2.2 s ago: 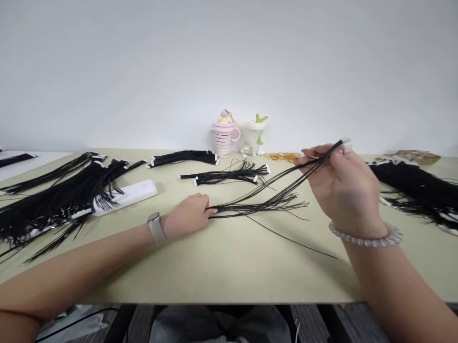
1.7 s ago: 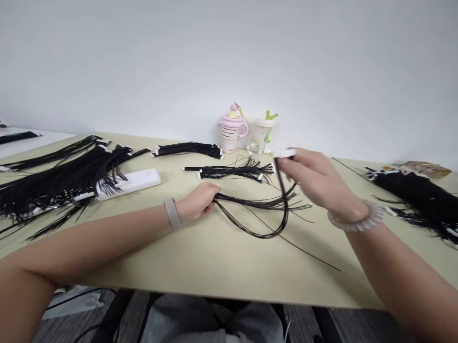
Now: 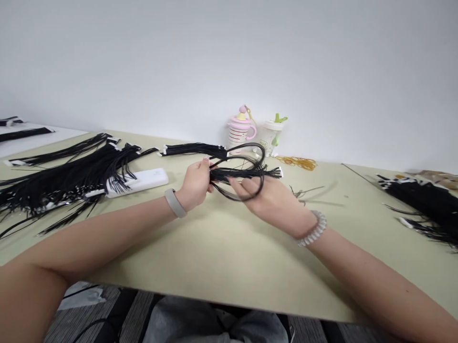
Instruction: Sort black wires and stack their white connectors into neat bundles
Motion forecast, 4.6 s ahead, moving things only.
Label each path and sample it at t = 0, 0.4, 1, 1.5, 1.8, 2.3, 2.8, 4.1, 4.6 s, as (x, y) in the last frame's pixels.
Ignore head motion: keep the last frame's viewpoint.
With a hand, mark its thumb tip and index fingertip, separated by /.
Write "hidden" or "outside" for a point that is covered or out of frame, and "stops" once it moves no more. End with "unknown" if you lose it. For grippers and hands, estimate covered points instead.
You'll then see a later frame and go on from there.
black wire harness with white connectors: (240, 177) (240, 188) (246, 208) (252, 216) (257, 227) (259, 232) (258, 234) (264, 236) (264, 248)
right hand: (245, 194)/(229, 185) (262, 202)/(264, 208) (254, 206)/(284, 209) (246, 201)/(262, 215) (239, 205)/(254, 216) (236, 211)/(257, 222) (237, 211)/(260, 219) (277, 181)/(273, 180) (254, 212)/(254, 219)

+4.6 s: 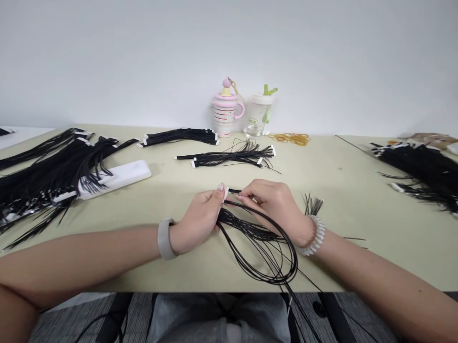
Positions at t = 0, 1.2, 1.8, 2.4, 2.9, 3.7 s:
black wire harness with white connectors: (256, 233) (252, 212) (256, 231) (256, 232) (255, 222) (254, 228)
left hand: (228, 188)/(237, 206) (218, 176)/(222, 190) (228, 183)/(233, 198) (229, 183)/(231, 197) (225, 183)/(228, 198) (224, 184)/(228, 199)
right hand: (243, 197)/(244, 204) (276, 193)/(305, 197) (234, 213)/(239, 221) (234, 212)/(233, 211) (295, 152)/(291, 149) (244, 191)/(247, 198)

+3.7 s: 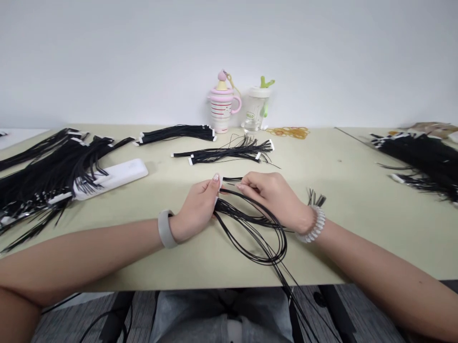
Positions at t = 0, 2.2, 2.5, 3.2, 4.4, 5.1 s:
black wire harness with white connectors: (252, 224) (249, 228) (250, 229) (248, 198) (250, 204) (257, 230)
left hand: (221, 180)/(226, 196) (235, 192)/(222, 193) (235, 190)/(222, 194) (203, 151)/(210, 167) (210, 168)/(215, 182) (223, 184)/(225, 201)

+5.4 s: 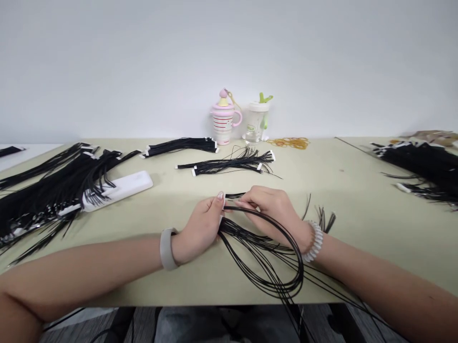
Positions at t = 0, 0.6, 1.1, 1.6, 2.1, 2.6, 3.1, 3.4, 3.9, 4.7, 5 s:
black wire harness with white connectors: (261, 246) (262, 246) (265, 250) (257, 231) (260, 240) (260, 243) (260, 236) (259, 236) (259, 247) stops
left hand: (229, 197)/(230, 215) (229, 197)/(227, 218) (232, 200)/(231, 220) (224, 191)/(225, 206) (226, 192)/(229, 206) (229, 194)/(230, 209) (231, 196)/(230, 210) (227, 194)/(229, 208) (229, 196)/(229, 214) (231, 198)/(229, 218) (232, 197)/(227, 221)
right hand: (243, 205)/(245, 214) (245, 204)/(242, 211) (241, 208)/(240, 213) (273, 216)/(301, 222) (235, 221)/(238, 232) (239, 223)/(241, 231) (338, 130)/(339, 118) (259, 190)/(260, 193) (243, 201)/(236, 205) (245, 205)/(250, 208) (244, 204)/(250, 208)

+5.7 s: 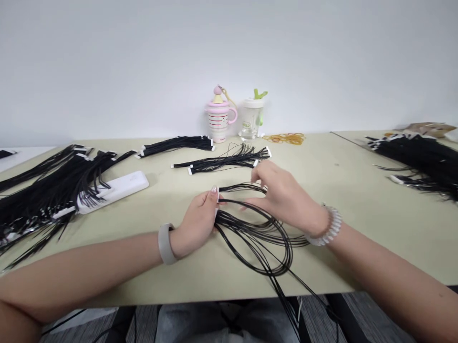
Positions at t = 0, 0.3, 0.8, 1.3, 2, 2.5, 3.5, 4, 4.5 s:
black wire harness with white connectors: (254, 232) (251, 220) (256, 238) (256, 238) (256, 230) (255, 235) (250, 219) (254, 233) (255, 238)
right hand: (242, 202)/(256, 190) (264, 218)/(302, 218) (233, 220)/(243, 233) (235, 221)/(238, 226) (268, 169)/(263, 156) (243, 199)/(242, 207) (262, 188)/(275, 191) (233, 217)/(249, 232) (232, 220)/(238, 228)

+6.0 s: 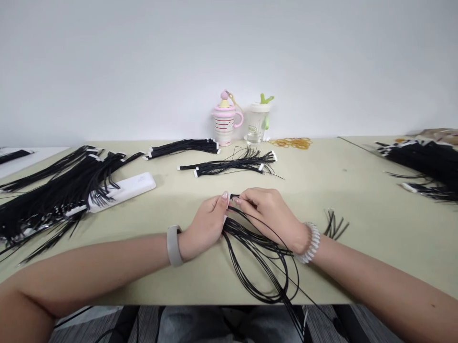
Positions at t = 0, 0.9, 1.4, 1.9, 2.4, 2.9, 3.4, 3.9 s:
black wire harness with white connectors: (259, 246) (260, 244) (255, 225) (259, 241) (259, 239) (259, 237) (258, 231) (259, 240)
left hand: (234, 197)/(229, 216) (233, 196)/(231, 214) (222, 189)/(225, 203) (225, 191)/(230, 206) stops
right hand: (240, 200)/(252, 212) (239, 203)/(246, 206) (269, 233)/(313, 236) (239, 224)/(245, 234) (238, 222)/(247, 238) (254, 218)/(258, 227) (342, 133)/(337, 123) (245, 202)/(246, 208)

